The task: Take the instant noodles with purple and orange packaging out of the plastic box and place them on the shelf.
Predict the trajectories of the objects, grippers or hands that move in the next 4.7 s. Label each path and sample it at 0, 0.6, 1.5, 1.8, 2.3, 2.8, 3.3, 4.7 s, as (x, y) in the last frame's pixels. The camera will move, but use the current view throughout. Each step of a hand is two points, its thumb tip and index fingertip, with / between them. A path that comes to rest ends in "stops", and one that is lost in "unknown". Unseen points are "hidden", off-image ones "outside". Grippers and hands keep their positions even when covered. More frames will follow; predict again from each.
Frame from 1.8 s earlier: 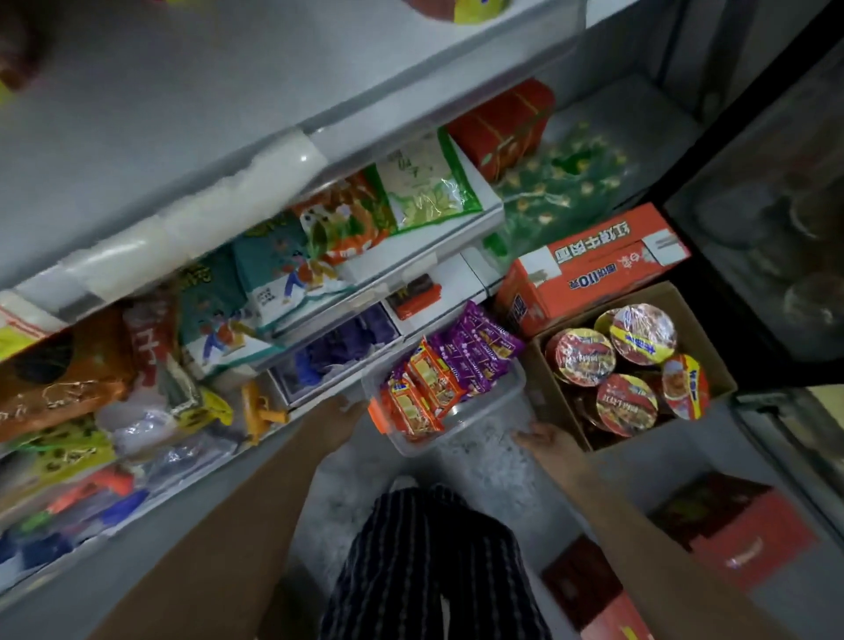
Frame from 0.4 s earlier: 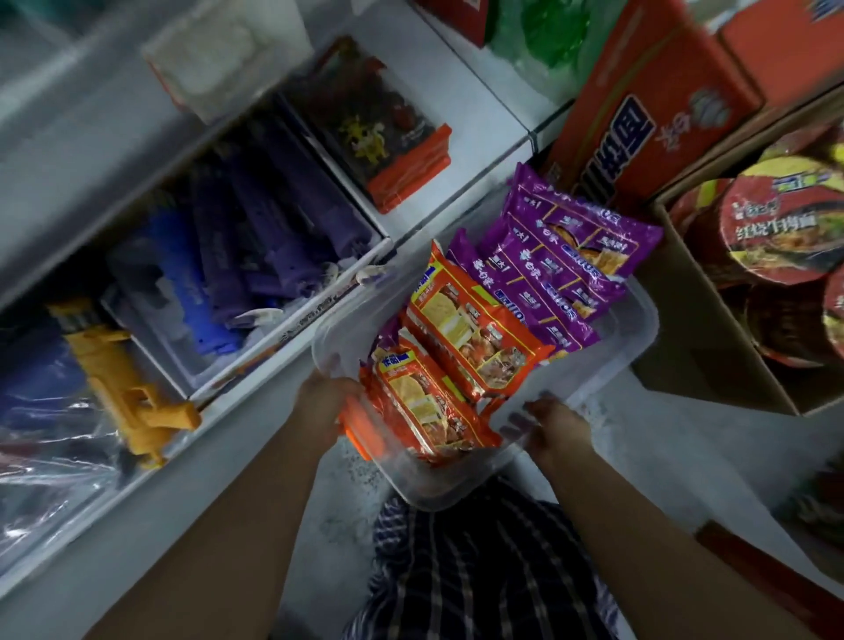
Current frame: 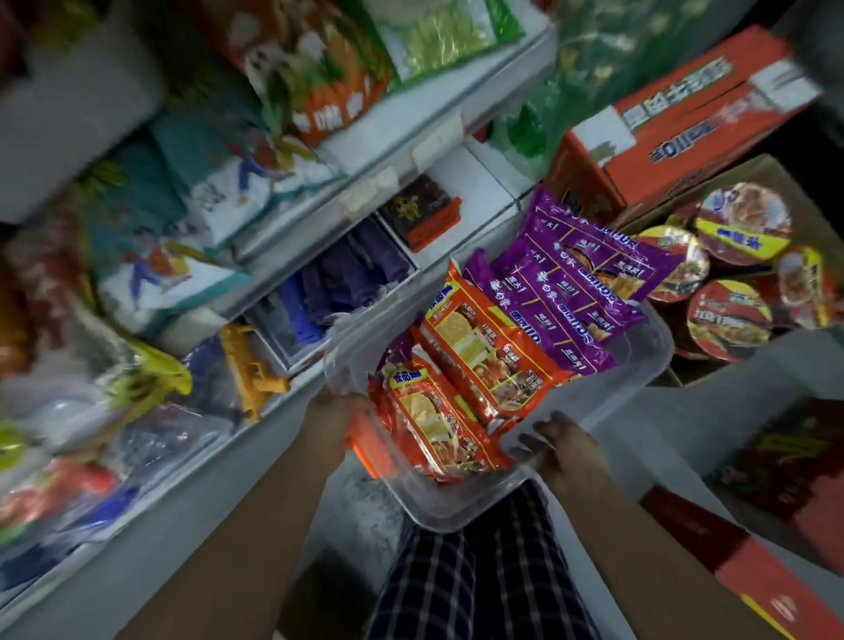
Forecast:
clear plastic box with orange latch: (494, 383) (539, 300) (744, 60) (706, 49) (732, 80) (741, 58) (728, 64) (728, 64)
orange instant noodle packet: (488, 350) (488, 350) (488, 350) (488, 350) (488, 350) (488, 350) (666, 69) hidden
left hand: (371, 409)/(353, 367) (328, 330)/(316, 312) (651, 14)/(633, 11) outside/(602, 17) (640, 44)/(599, 66) outside/(572, 11) outside unknown
right hand: (540, 421)/(539, 420) (648, 394)/(642, 374) outside (833, 15)/(835, 33) outside outside outside unknown

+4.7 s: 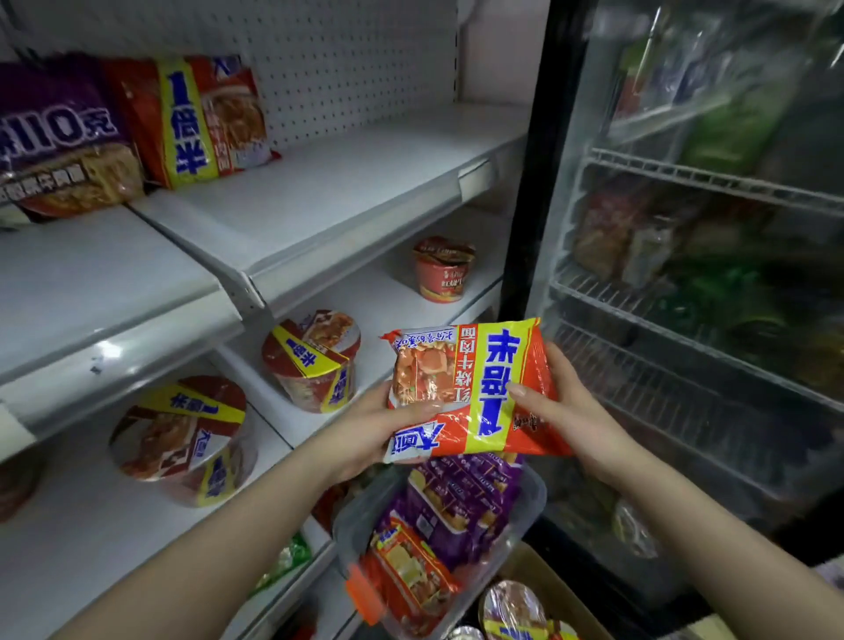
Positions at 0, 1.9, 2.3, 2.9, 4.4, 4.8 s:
orange instant noodle packet: (472, 391) (222, 137) (209, 136) (212, 134) hidden hidden
left hand: (441, 411)/(438, 395) (232, 182)/(191, 153) (219, 167)/(176, 164) (219, 167)/(171, 167) (409, 472)/(400, 469) (408, 573)/(394, 554)
right hand: (503, 386)/(523, 345) (266, 148)/(263, 138) (245, 139)/(246, 138) (257, 155)/(257, 144) (430, 487)/(444, 469) (414, 579)/(437, 559)

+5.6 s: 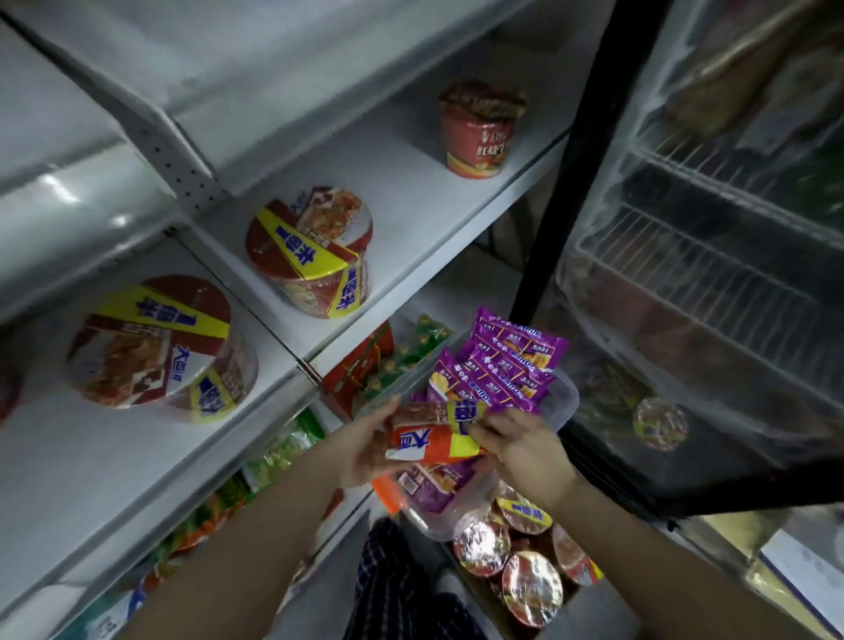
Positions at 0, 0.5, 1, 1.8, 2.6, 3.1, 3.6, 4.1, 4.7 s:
orange instant noodle packet: (435, 433) (462, 382) (415, 256) outside outside outside outside stops
left hand: (404, 400)/(412, 426) (447, 369)/(436, 329) (480, 184)/(495, 96) outside outside outside outside (465, 232)/(467, 179) (465, 393)/(459, 382)
right hand: (489, 447)/(475, 428) (518, 380)/(523, 318) (474, 223)/(480, 200) outside outside outside outside (492, 291)/(518, 258) (487, 407)/(494, 394)

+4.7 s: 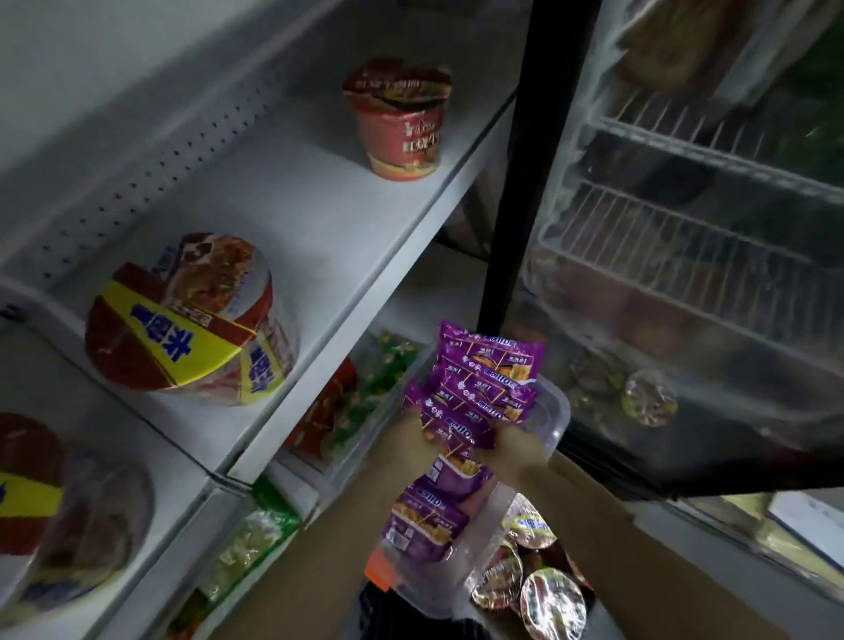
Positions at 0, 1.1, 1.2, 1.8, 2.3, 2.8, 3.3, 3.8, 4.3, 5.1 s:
purple instant noodle packet: (452, 446) outside outside hidden hidden hidden hidden hidden hidden hidden
left hand: (444, 439)/(435, 425) (317, 629)/(290, 600) outside unknown
right hand: (472, 448)/(478, 428) (317, 486)/(326, 509) (289, 560)/(308, 516) unknown

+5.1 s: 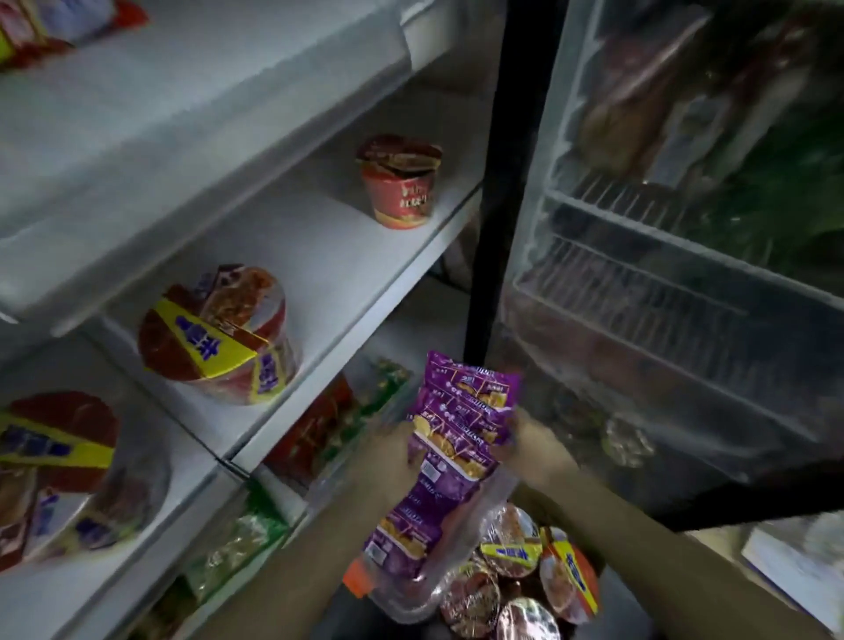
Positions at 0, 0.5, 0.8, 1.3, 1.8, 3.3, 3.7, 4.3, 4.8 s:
purple instant noodle packet: (448, 457) (432, 455) (428, 481) (389, 396) (155, 149) outside outside hidden hidden
left hand: (422, 447)/(417, 443) (472, 506)/(432, 461) (451, 483)/(423, 451) (374, 404)/(366, 377) (27, 150)/(50, 127) outside outside unknown
right hand: (489, 446)/(502, 442) (457, 471)/(462, 477) (432, 439)/(440, 454) (438, 371)/(454, 359) (290, 295)/(291, 269) outside outside outside (490, 160)/(515, 92)

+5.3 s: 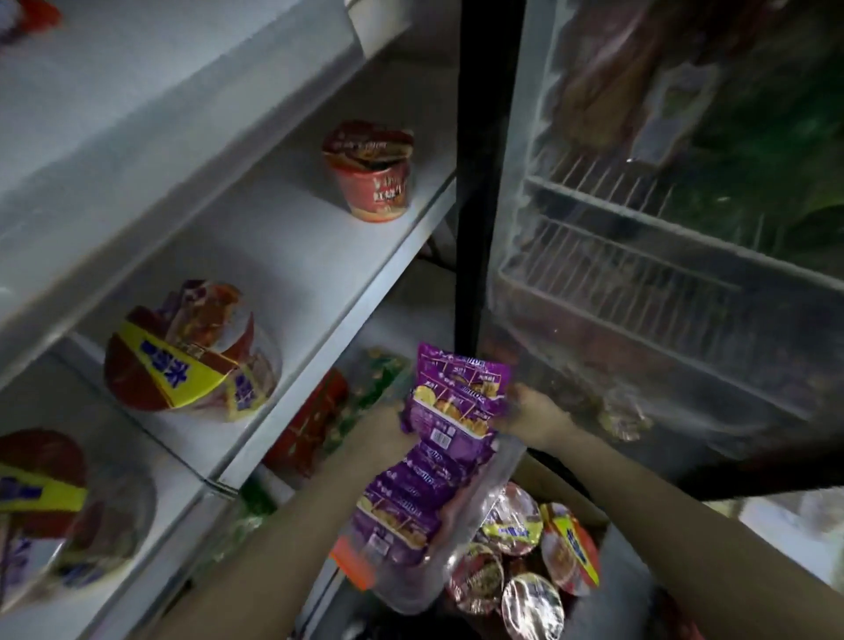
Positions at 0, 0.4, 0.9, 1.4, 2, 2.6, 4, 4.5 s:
purple instant noodle packet: (451, 416) (444, 423) (431, 401) (348, 226) hidden outside hidden hidden
left hand: (421, 434)/(409, 429) (444, 473)/(435, 446) (441, 425)/(424, 395) (316, 280)/(289, 226) unknown
right hand: (486, 421)/(489, 401) (477, 416)/(478, 419) (428, 372)/(432, 378) (415, 158)/(445, 142) outside outside (399, 165)/(422, 124) (487, 385)/(503, 374)

